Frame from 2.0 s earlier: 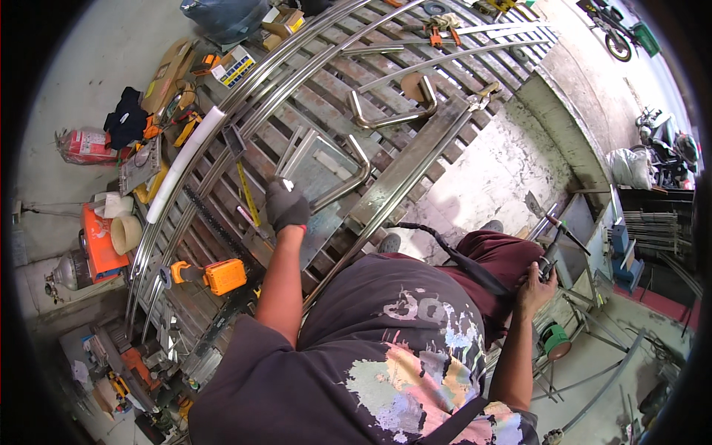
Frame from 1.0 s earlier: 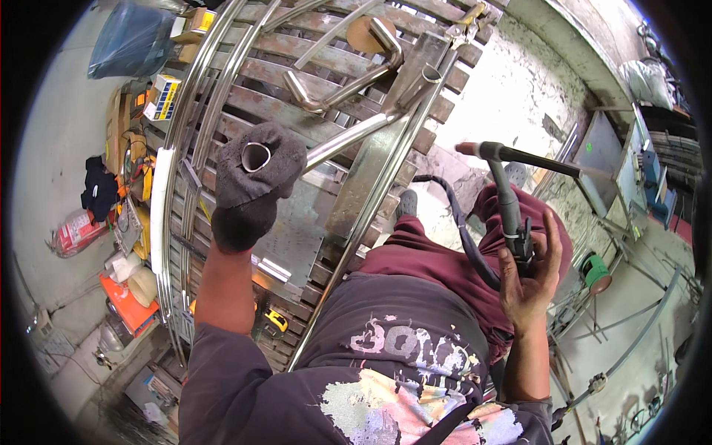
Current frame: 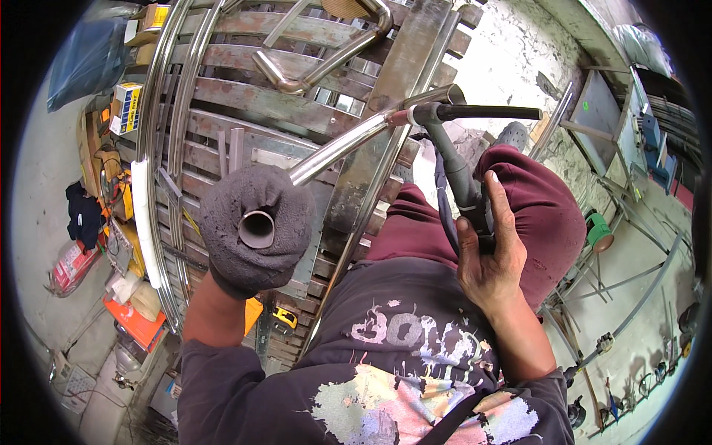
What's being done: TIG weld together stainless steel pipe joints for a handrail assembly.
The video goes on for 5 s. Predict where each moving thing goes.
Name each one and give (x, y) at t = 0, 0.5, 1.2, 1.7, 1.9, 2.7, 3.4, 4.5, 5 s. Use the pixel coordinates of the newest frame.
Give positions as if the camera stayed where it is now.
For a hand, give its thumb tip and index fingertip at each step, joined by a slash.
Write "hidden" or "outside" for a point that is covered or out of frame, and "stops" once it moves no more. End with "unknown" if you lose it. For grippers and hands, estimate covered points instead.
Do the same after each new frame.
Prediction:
left hand: (286, 212)/(284, 197) (295, 218)/(286, 190) (271, 195)/(257, 191) (276, 190)/(267, 193) (274, 193)/(264, 188) (251, 167)/(250, 169) (216, 154)/(232, 164) (216, 150)/(234, 159) (232, 148)/(239, 147)
right hand: (466, 220)/(494, 176) (458, 218)/(483, 174) (460, 215)/(480, 171) (458, 213)/(480, 170) stops

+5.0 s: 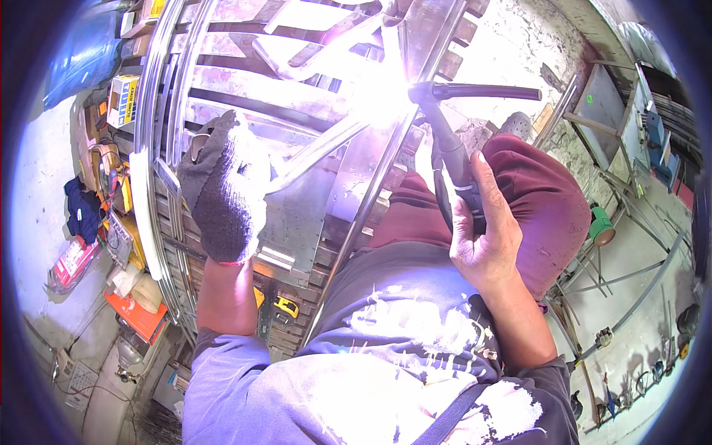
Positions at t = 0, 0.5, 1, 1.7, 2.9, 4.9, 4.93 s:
TIG welding torch: (451, 147) (450, 147) (451, 148) (466, 147) (452, 152) stops
left hand: (231, 136)/(239, 135) (243, 146)/(246, 122) (257, 146)/(251, 123) (250, 147)/(250, 133) (255, 153)/(245, 128) (231, 124)/(231, 147) (231, 124)/(232, 147)
right hand: (462, 202)/(478, 158) (463, 202)/(479, 157) (462, 203)/(480, 157) (467, 201)/(501, 158) (464, 206)/(482, 163) stops

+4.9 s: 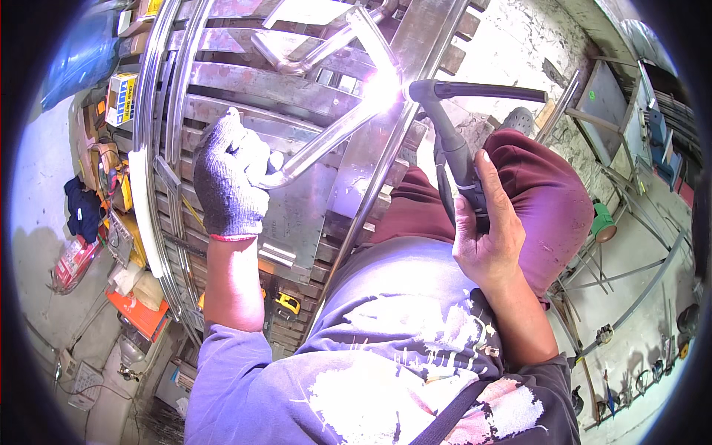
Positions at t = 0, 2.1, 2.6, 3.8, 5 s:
left hand: (233, 117)/(233, 141) (243, 115)/(238, 140) stops

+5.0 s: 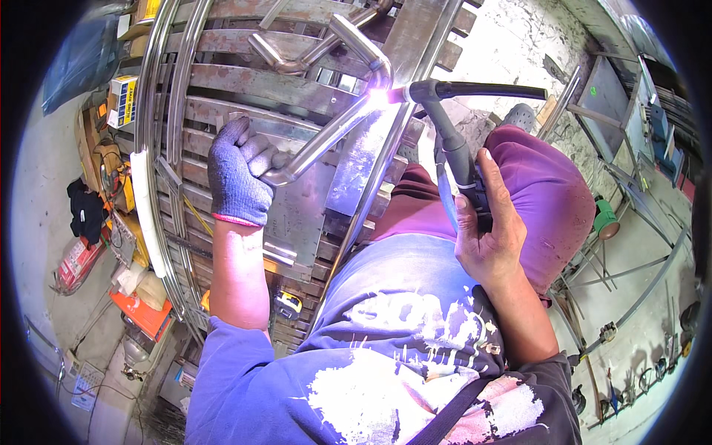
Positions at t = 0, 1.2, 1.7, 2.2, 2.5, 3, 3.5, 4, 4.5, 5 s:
U-shaped stainless steel pipe: (332, 133) (335, 139) (337, 146) (352, 151) (354, 160) (351, 157) (349, 157) (346, 155) stops
TIG welding torch: (454, 144) (550, 143) (560, 158) (566, 159) (533, 160) (482, 160) (469, 162) (463, 165) stops
left hand: (244, 115)/(238, 141) (245, 127)/(242, 151) (218, 174)/(234, 198) (348, 249)/(322, 255) (361, 246)/(342, 247) (339, 234)/(337, 224) (346, 230)/(343, 221) (340, 235)/(363, 218) (335, 229)/(338, 221) (333, 232)/(339, 222)
right hand: (463, 196)/(486, 153) (538, 188)/(583, 163) (554, 190)/(584, 171) (561, 198)/(593, 174) (537, 211)/(572, 167) (498, 215)/(520, 166) (487, 217)/(507, 169) (481, 219)/(499, 171) (476, 221)/(489, 171) (477, 219)/(495, 172)

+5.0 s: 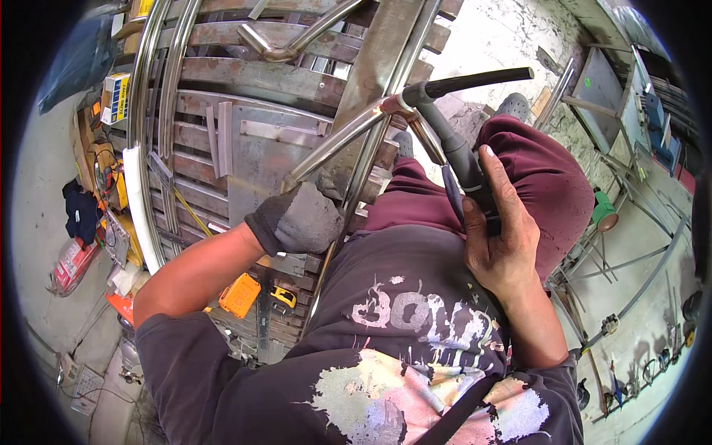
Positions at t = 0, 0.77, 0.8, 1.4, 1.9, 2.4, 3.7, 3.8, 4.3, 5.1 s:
U-shaped stainless steel pipe: (337, 141) (336, 143) (336, 143) (335, 143) (335, 144) (336, 146) (337, 145) (337, 145) (337, 147) (309, 104)
TIG welding torch: (454, 146) (454, 147) (453, 147) (452, 146) (452, 147) (452, 148) (452, 148) (451, 148) (541, 143) (578, 139)
left hand: (324, 225)/(330, 214) (336, 228)/(328, 228) (336, 228)/(327, 228) (340, 229)/(327, 229) (338, 232)/(331, 231) (342, 234)/(331, 232) (348, 239)/(340, 238) (348, 240)/(336, 238) (343, 244)/(339, 242) (330, 185)/(303, 144)
right hand: (471, 201)/(486, 149) (472, 203)/(486, 151) (472, 202)/(486, 151) (470, 200)/(488, 150) (471, 201)/(488, 148) (472, 203)/(486, 153) (470, 201)/(488, 150) (471, 201)/(489, 150) (534, 194)/(588, 163) (569, 157)/(582, 148)

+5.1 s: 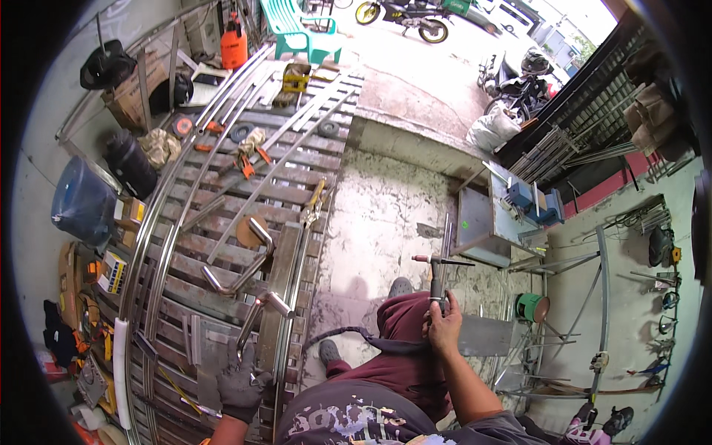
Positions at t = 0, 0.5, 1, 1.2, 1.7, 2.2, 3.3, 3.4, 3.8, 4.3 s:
U-shaped stainless steel pipe: (249, 323) (231, 313) (219, 306) (213, 315) (217, 322) (229, 332) (255, 336) (254, 337) (246, 343) (251, 341)
TIG welding torch: (437, 286) (431, 273) (449, 262) (445, 264) (448, 259) (445, 267) (360, 318) (358, 319) (320, 324) (296, 328)
left hand: (269, 375)/(249, 348) (233, 350)/(232, 340) (219, 344)/(218, 337) (202, 346)/(206, 340) (192, 336)/(214, 337) (229, 347)/(242, 356) (260, 349)/(240, 348) (258, 350)/(238, 349) (247, 353)/(231, 335) (249, 357)/(233, 337)
right hand: (433, 303)/(446, 289) (428, 289)/(438, 275) (453, 275)/(454, 269) (447, 276)/(452, 268) (450, 272)/(450, 271) (447, 279)/(446, 279) (384, 346)/(387, 306) (383, 347)/(384, 309) (348, 353)/(339, 316) (321, 353)/(309, 321)

